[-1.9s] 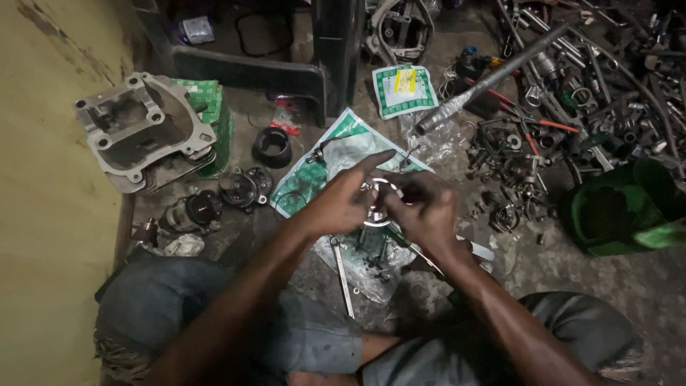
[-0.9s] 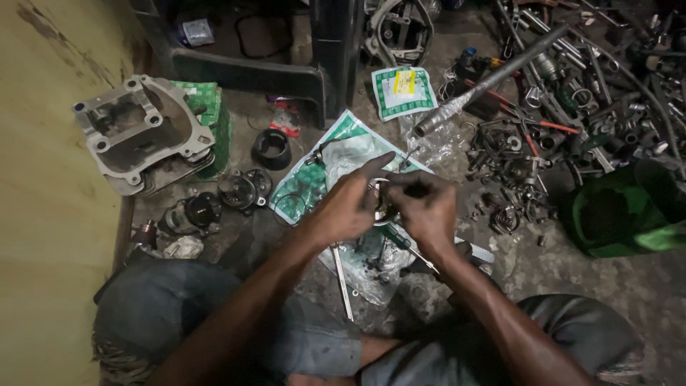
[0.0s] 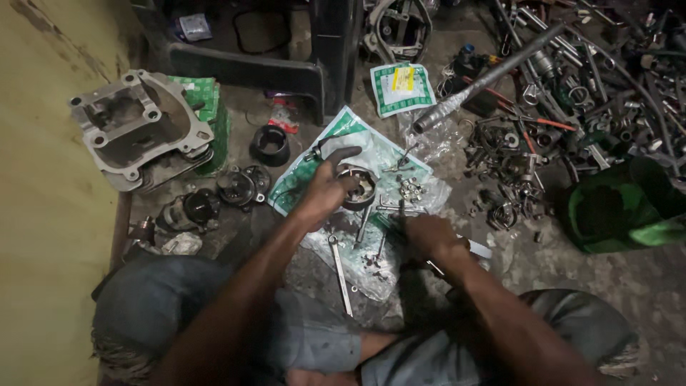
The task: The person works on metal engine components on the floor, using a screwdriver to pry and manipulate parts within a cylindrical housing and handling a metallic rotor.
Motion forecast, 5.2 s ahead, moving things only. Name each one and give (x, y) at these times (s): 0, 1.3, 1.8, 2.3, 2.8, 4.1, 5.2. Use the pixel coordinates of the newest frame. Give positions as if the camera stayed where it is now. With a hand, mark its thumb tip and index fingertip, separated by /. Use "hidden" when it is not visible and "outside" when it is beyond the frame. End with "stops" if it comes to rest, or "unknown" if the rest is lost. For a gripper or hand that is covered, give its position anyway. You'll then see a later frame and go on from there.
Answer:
round metal motor housing with brushes: (357, 189) (375, 203) (373, 200) (375, 196) stops
green-handled screwdriver: (413, 247) (433, 172) (445, 178) (448, 182) (449, 185) (456, 177) (449, 170)
left hand: (357, 182)/(359, 150) (383, 205)/(390, 189) (379, 200)/(387, 182) (381, 198)/(389, 175) (381, 195)/(392, 179) (377, 183)/(387, 165) (378, 192)/(389, 176)
right hand: (411, 244)/(412, 232) (400, 189)/(407, 182) (401, 177)/(421, 170) (404, 180)/(425, 172) (407, 178)/(424, 173) (408, 172)/(433, 169) (405, 182)/(425, 168)

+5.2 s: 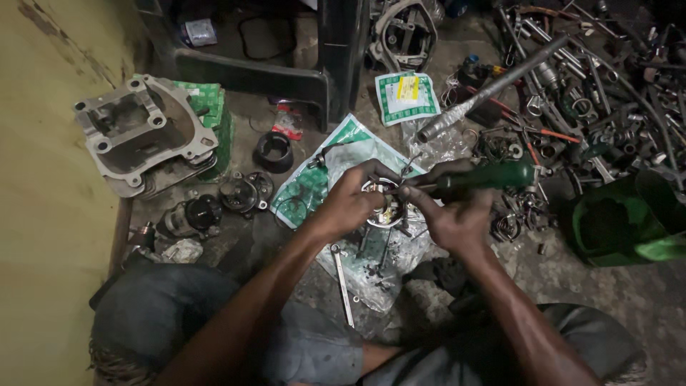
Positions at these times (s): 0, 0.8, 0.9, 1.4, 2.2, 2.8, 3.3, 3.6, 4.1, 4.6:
green-handled screwdriver: (459, 180) (464, 200) (462, 202) (461, 190) (449, 185) (441, 205) (454, 182) (459, 178) (461, 179) (459, 188)
right hand: (411, 190)/(432, 177) (411, 188)/(431, 183) (411, 189)/(427, 190) (409, 182)/(430, 181) (405, 183)/(423, 174) (400, 189)/(409, 186) (408, 178)/(431, 174) (412, 175)/(437, 171) (411, 178)/(436, 172) (409, 178)/(430, 175)

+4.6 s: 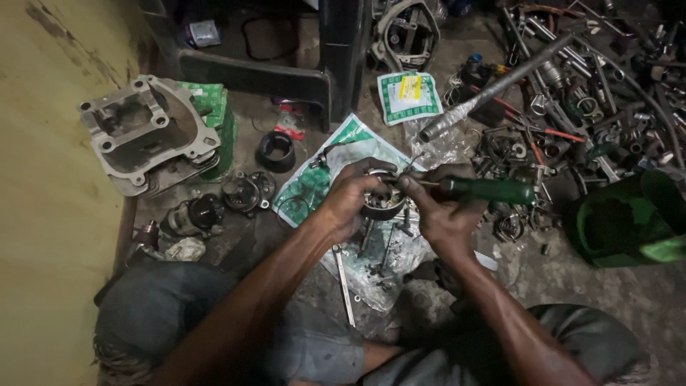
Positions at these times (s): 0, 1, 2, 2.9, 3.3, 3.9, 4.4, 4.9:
green-handled screwdriver: (461, 188) (460, 186) (463, 182) (459, 189) (460, 188) (459, 188) (456, 195) (453, 199)
left hand: (383, 190)/(391, 188) (381, 191)/(374, 161) (384, 193)/(392, 176) (386, 191)/(386, 162) (386, 191)/(395, 179) (385, 192)/(395, 174) (385, 193)/(396, 182) (380, 191)/(390, 175)
right hand: (410, 178)/(432, 175) (410, 180)/(431, 176) (411, 177)/(432, 171) (409, 182)/(431, 174) (411, 182)/(431, 174) (408, 182)/(430, 174) (408, 184)/(426, 183) (404, 191)/(413, 188)

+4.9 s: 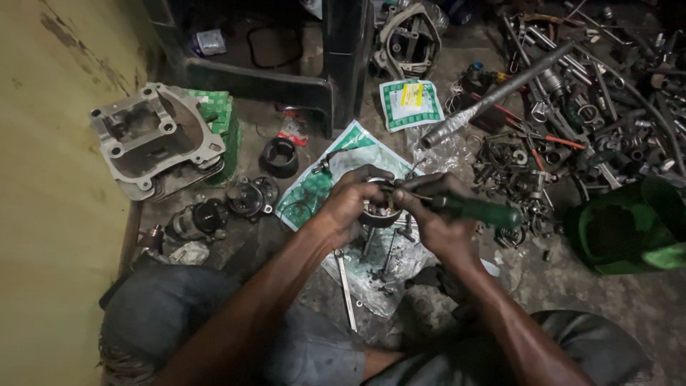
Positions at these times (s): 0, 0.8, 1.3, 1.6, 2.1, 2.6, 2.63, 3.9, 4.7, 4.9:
round metal motor housing with brushes: (381, 203) (381, 203) (383, 194) (384, 199) (382, 205) (380, 198) (380, 198) (376, 195) (382, 213) (382, 218)
green-handled screwdriver: (451, 204) (459, 188) (464, 180) (457, 179) (450, 188) (453, 200) (453, 200) (448, 200) (450, 191) (446, 194)
left hand: (380, 195)/(390, 180) (380, 202)/(389, 186) (394, 228)/(394, 177) (390, 234)/(391, 182) (391, 240)/(383, 185) (395, 219)/(376, 176) (395, 217)/(376, 176) (396, 220)/(382, 178) (360, 230)/(394, 204) (360, 235)/(390, 207)
right hand: (403, 195)/(412, 192) (410, 187)/(419, 183) (416, 185)/(434, 186) (411, 184)/(425, 187) (405, 192)/(421, 186) (411, 193)/(425, 187) (411, 192)/(424, 188) (409, 191)/(419, 192) (407, 202)/(420, 195) (403, 201)/(415, 195)

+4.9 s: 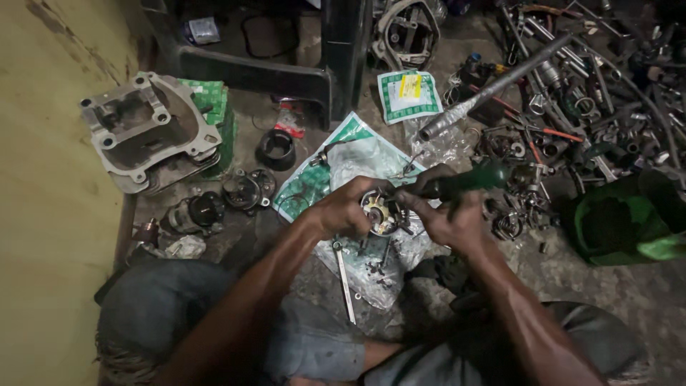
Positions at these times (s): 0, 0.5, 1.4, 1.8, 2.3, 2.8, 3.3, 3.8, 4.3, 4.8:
round metal motor housing with brushes: (381, 211) (379, 197) (375, 197) (379, 198) (382, 200) (380, 195) stops
green-handled screwdriver: (446, 187) (458, 187) (444, 210) (451, 203) (458, 186) (445, 214) (447, 212) (452, 206) (447, 209) (455, 213)
left hand: (358, 228)/(389, 199) (352, 210)/(396, 179) (361, 216)/(391, 181) (361, 215)/(391, 178) (370, 217)/(393, 174) (369, 215)/(387, 174) (366, 215)/(392, 177) (367, 212)/(392, 175) stops
right hand: (402, 194)/(414, 188) (410, 184)/(424, 181) (397, 199)/(405, 198) (402, 189)/(409, 192) (409, 181)/(418, 180) (397, 185)/(404, 185) (399, 193)/(411, 195) (401, 191)/(409, 189) (402, 189)/(415, 197) (402, 190)/(413, 193)

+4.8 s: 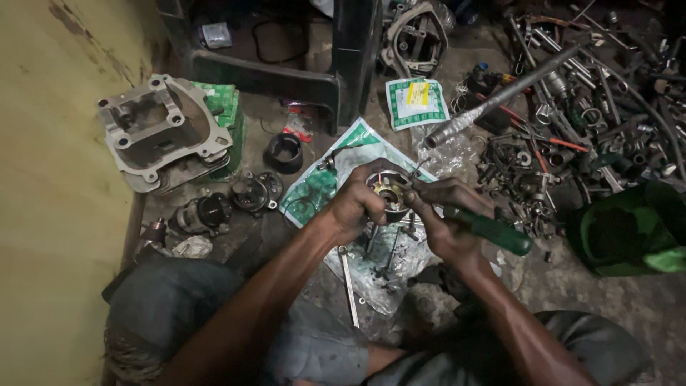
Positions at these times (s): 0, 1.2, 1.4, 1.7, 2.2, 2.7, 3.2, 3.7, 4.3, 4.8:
round metal motor housing with brushes: (389, 196) (392, 198) (391, 198) (391, 198) (391, 197) (391, 197) (386, 193) (374, 186) (386, 202) (384, 203)
green-handled screwdriver: (464, 218) (475, 194) (476, 195) (476, 193) (473, 196) (471, 197) (499, 196) (401, 278) (380, 281) (380, 281)
left hand: (377, 212)/(403, 179) (377, 218)/(404, 184) (375, 217)/(403, 181) (376, 218)/(404, 183) (377, 216)/(402, 180) (379, 217)/(402, 180) (384, 221)/(400, 178) (374, 219)/(382, 163) (382, 234)/(393, 185) (383, 232)/(386, 181)
right hand: (412, 194)/(423, 198) (421, 185)/(433, 186) (423, 183)/(434, 188) (421, 185)/(434, 190) (417, 186)/(429, 188) (417, 187)/(428, 188) (441, 173)/(453, 179) (413, 294)/(409, 278) (405, 212)/(404, 201) (419, 220)/(400, 200)

